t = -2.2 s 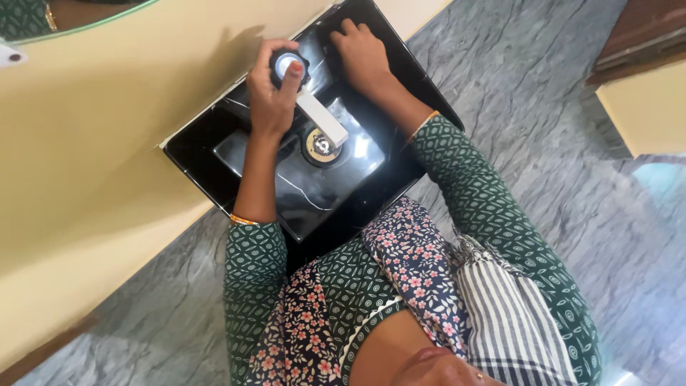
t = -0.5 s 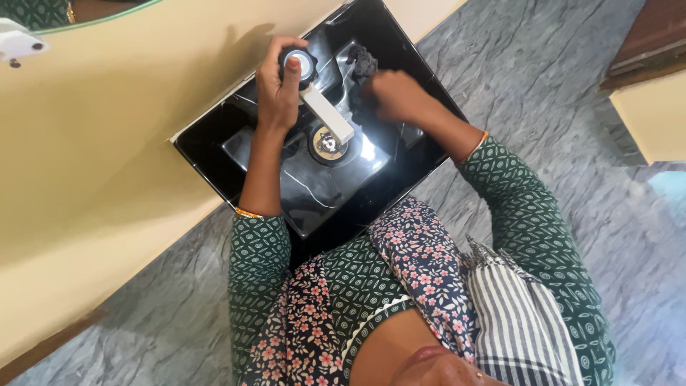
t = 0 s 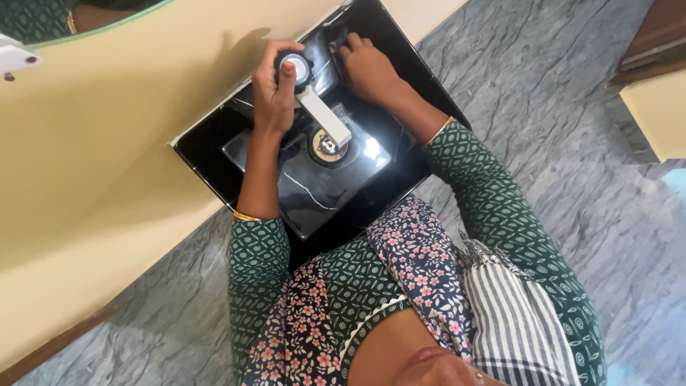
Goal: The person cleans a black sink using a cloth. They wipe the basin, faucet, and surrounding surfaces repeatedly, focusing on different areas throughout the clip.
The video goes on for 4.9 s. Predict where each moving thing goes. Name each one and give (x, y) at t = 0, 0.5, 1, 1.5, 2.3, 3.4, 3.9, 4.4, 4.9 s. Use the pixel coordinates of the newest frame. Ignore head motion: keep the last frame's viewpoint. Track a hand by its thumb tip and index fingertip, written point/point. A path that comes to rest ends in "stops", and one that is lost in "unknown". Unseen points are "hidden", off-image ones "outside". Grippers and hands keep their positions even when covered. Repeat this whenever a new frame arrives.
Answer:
dark grey cloth: (340, 47) (370, 148) (353, 57) (363, 162) (394, 137) (305, 219) (232, 159) (329, 202) (266, 193)
left hand: (289, 60)/(300, 50) (284, 59)/(296, 49) (287, 60)/(297, 49) (283, 60)/(295, 51) (222, 64)/(255, 35) (205, 165)/(204, 130) (208, 184)/(220, 133) (201, 182)/(213, 143) (176, 183)/(177, 145)
right hand: (349, 70)/(345, 55) (391, 148)/(377, 147) (363, 67)/(367, 65) (378, 165)/(362, 151) (395, 144)/(400, 134) (317, 222)/(304, 221) (242, 162)/(235, 155) (340, 209)/(331, 205) (273, 195)/(256, 185)

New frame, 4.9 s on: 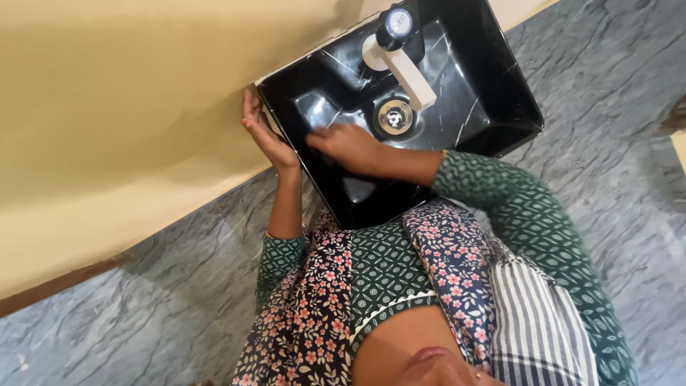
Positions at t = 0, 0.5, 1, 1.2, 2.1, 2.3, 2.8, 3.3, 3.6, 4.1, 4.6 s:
dark grey cloth: (322, 150) (270, 88) (322, 38) (298, 90) (454, 65) (434, 7) (424, 16) (419, 20) (422, 16) stops
left hand: (243, 121)/(247, 88) (252, 123)/(252, 90) (276, 110)/(253, 91) (276, 109)/(252, 89) (347, 65)/(326, 32) outside (408, 27)/outside (402, 19)/outside (403, 14)/outside (405, 13)/outside (411, 7)/outside
right hand: (328, 153)/(314, 140) (289, 105)/(282, 93) (340, 53)/(338, 41) (318, 102)/(316, 93) (449, 64)/(460, 53) (439, 23)/(445, 8) (431, 18)/(435, 5) (426, 20)/(431, 5) (432, 19)/(434, 2) stops

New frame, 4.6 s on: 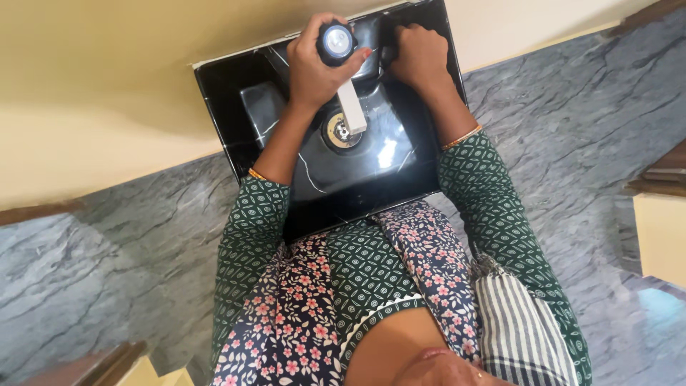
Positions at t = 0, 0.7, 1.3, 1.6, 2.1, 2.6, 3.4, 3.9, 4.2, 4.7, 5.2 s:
dark grey cloth: (388, 51) (388, 54) (387, 57) (387, 56) (388, 58) (389, 58) (391, 23) (368, 41) (376, 42) (332, 50) (332, 45)
left hand: (367, 50)/(342, 25) (367, 54)/(344, 30) (366, 56)/(346, 32) (366, 56)/(346, 31) (366, 57)/(348, 32) (367, 58)/(348, 32) (364, 60)/(346, 32) (366, 63)/(347, 30) (367, 76)/(348, 20) (355, 72)/(346, 33) (355, 75)/(345, 28)
right hand: (397, 60)/(401, 42) (399, 62)/(401, 47) (402, 64)/(402, 47) (402, 64)/(401, 46) (401, 65)/(402, 47) (402, 64)/(402, 47) (398, 29)/(406, 6) (368, 80)/(361, 68) (388, 52)/(380, 43) (359, 66)/(337, 46) (357, 60)/(339, 39)

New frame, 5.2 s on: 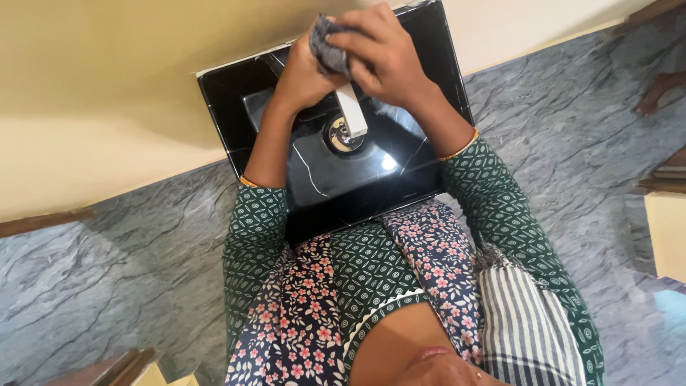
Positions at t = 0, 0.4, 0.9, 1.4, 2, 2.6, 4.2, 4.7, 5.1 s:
dark grey cloth: (329, 46) (369, 15) (320, 30) (316, 48) (323, 62) (374, 19) (406, 49) (411, 41) (409, 63)
left hand: (354, 76)/(342, 30) (347, 58)/(334, 1) (307, 47)/(308, 32) (303, 65)/(306, 51) (318, 87)/(316, 50) (311, 20)/(306, 10) unknown
right hand: (355, 60)/(335, 40) (368, 27)/(380, 13) (353, 54)/(341, 34) (358, 59)/(348, 47) (357, 72)/(370, 65) (382, 20)/(395, 18) (411, 43)/(419, 40) (416, 39)/(422, 33) (402, 90)/(410, 74)

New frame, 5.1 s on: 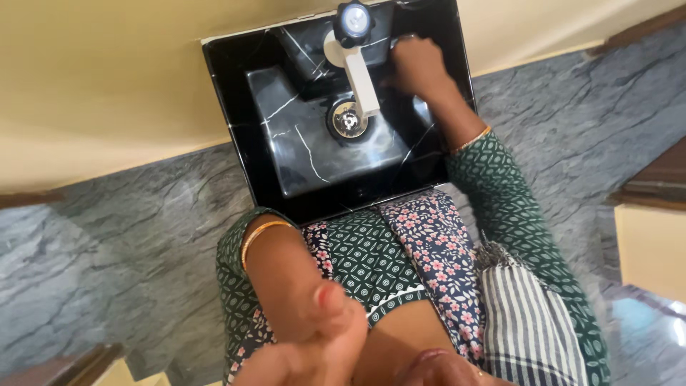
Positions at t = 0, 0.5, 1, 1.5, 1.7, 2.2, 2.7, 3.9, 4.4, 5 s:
dark grey cloth: (399, 51) (381, 109) (403, 132) (399, 49) (387, 95) (401, 76) (418, 111) (403, 94) (303, 131) (278, 146)
right hand: (392, 79)/(400, 63) (382, 122)/(376, 114) (408, 138)/(400, 132) (403, 53)/(399, 49) (388, 101)/(383, 93) (406, 78)/(401, 72) (424, 119)/(416, 100) (415, 105)/(398, 97) (310, 139)/(305, 132) (287, 154)/(282, 147)

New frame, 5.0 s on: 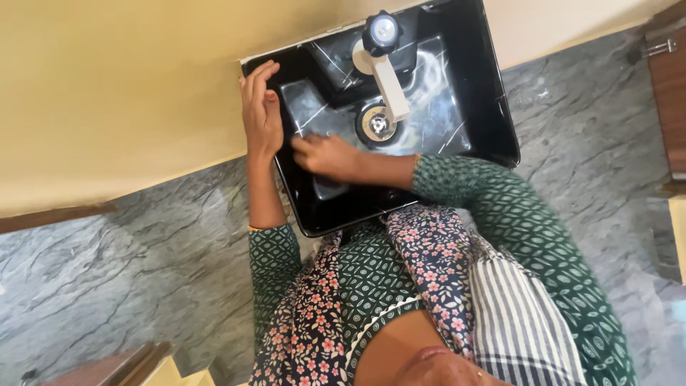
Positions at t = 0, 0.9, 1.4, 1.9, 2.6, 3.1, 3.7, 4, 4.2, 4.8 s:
dark grey cloth: (303, 157) (363, 169) (301, 121) (272, 60) (282, 75) (251, 80) (320, 212) (286, 142) (271, 97) (322, 187)
left hand: (270, 90)/(276, 66) (270, 88)/(270, 76) (269, 87)/(279, 67) (268, 84)/(259, 60) (253, 84)/(253, 64) (239, 116)/(258, 87) (227, 123)/(256, 82) (230, 131)/(261, 85) (234, 130)/(262, 87) (269, 110)/(257, 88)
right hand: (311, 164)/(307, 157) (372, 174)/(364, 173) (310, 133)/(305, 127) (284, 79)/(281, 65) (298, 89)/(288, 80) (276, 84)/(256, 71) (330, 203)/(306, 204) (302, 135)/(283, 132) (290, 92)/(276, 82) (334, 182)/(325, 178)

